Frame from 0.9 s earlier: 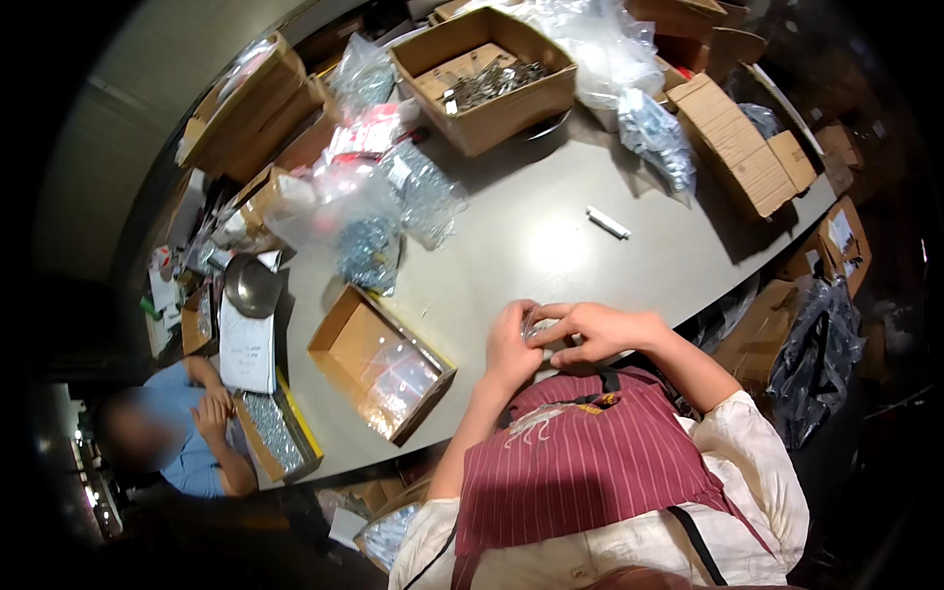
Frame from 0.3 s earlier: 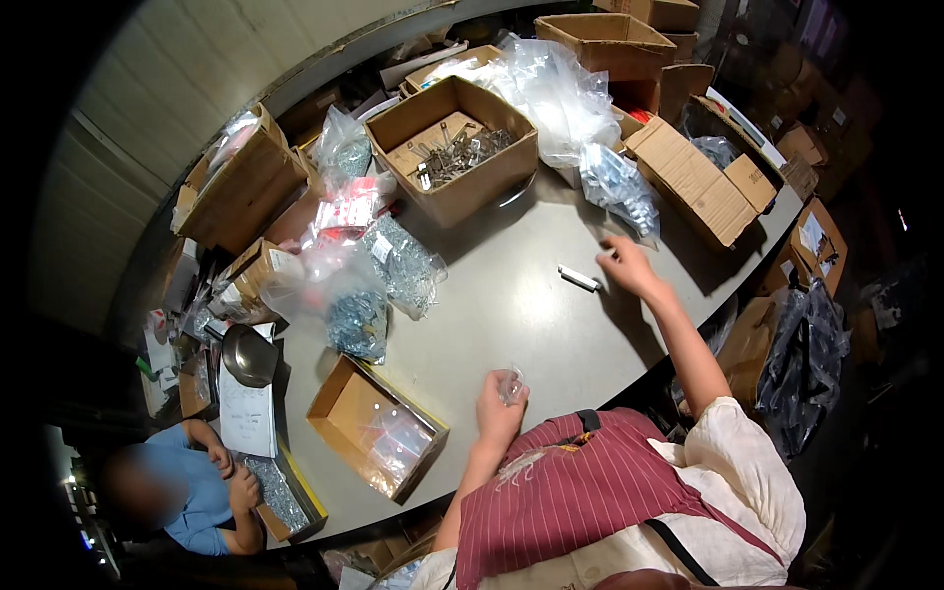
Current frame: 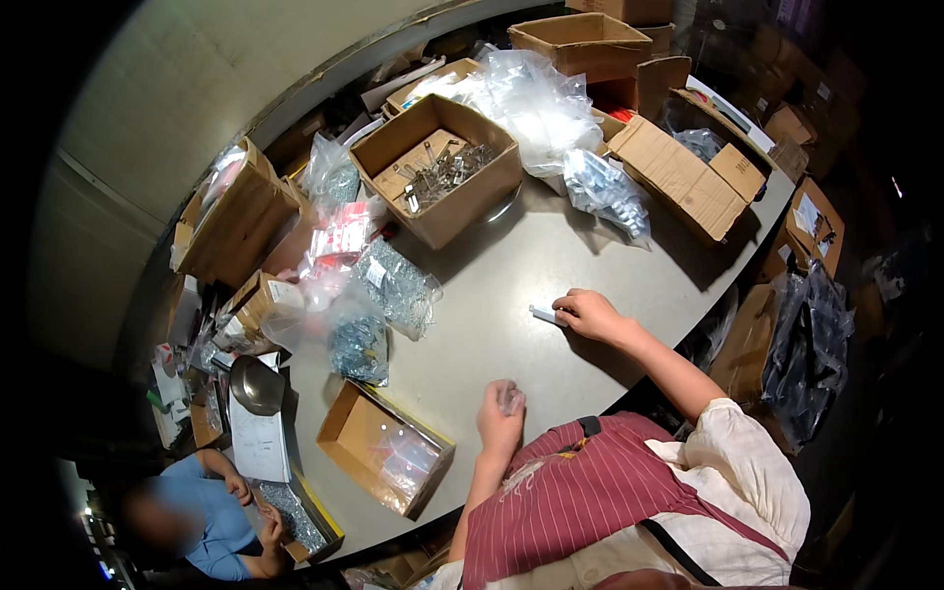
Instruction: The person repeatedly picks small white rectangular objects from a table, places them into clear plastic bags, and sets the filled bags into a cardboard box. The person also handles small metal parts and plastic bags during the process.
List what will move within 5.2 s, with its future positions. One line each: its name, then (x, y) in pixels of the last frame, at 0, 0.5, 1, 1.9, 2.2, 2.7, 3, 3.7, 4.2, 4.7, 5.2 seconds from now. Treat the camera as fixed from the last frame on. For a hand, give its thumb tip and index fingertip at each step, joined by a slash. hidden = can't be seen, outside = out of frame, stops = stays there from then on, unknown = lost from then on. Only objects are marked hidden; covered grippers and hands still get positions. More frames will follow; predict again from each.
small clear plastic bag: (507, 398) (456, 393) (474, 420) stops
clear bag of white rectangular parts: (606, 196) (604, 193) (593, 212) (579, 239) (580, 228) (587, 234) (590, 238) (593, 243) (589, 243) (597, 237) (613, 227)
left hand: (520, 395)/(508, 384) (475, 396)/(440, 375) (555, 304)/(543, 287) (538, 297)/(537, 310) (535, 274)/(528, 287) (545, 243)/(532, 244) (550, 255)/(539, 257) (564, 274)/(555, 273) (583, 276)/(550, 266) (546, 291)/(521, 289) (512, 304)/(501, 292)
right hand: (557, 312)/(562, 308) (586, 208)/(589, 223) (603, 234)/(605, 235) (601, 229)/(591, 210) (601, 217)/(592, 201) (548, 231)/(545, 221) (561, 233)/(557, 225) (581, 221)/(574, 214) (585, 212)/(575, 194) (616, 202)/(609, 191) (608, 264)/(600, 253)

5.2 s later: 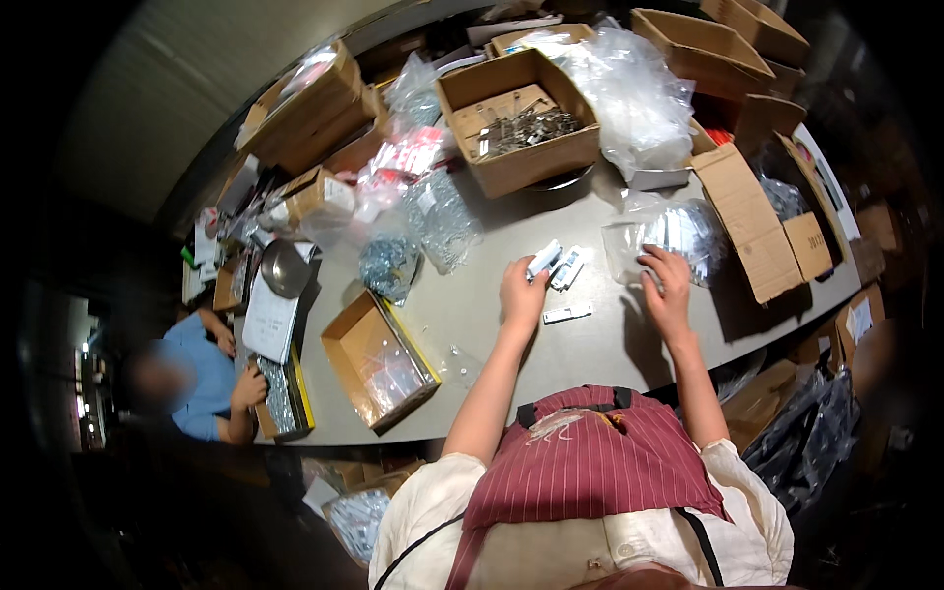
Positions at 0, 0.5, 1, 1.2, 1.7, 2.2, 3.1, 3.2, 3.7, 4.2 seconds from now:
white rectangular part: (566, 313) (566, 313) (566, 313) (566, 313) (566, 313) (566, 313) (564, 315) (565, 314) (583, 352) (582, 336)
white rectangular part: (546, 257) (596, 312) (601, 338) (596, 339) (596, 347) (609, 340) (621, 317) stops
white rectangular part: hidden (582, 323) (557, 353) (560, 352) (562, 362) (559, 337) stops
left hand: (545, 275)/(539, 260) (577, 323)/(589, 328) (561, 336)/(564, 334) (565, 337)/(559, 326) (581, 347)/(563, 352) (582, 350)/(585, 356) (540, 336)/(543, 349) (539, 329)/(539, 347) (564, 330)/(548, 352) (584, 349)/(585, 372)
right hand: (647, 276)/(644, 261) (591, 314)/(592, 304) (600, 329)/(592, 327) (596, 334)/(591, 336) (593, 328)/(587, 346) (611, 315)/(599, 324) (564, 341)/(582, 327) (559, 342)/(573, 334) (574, 330)/(569, 342) (585, 315)/(577, 326)

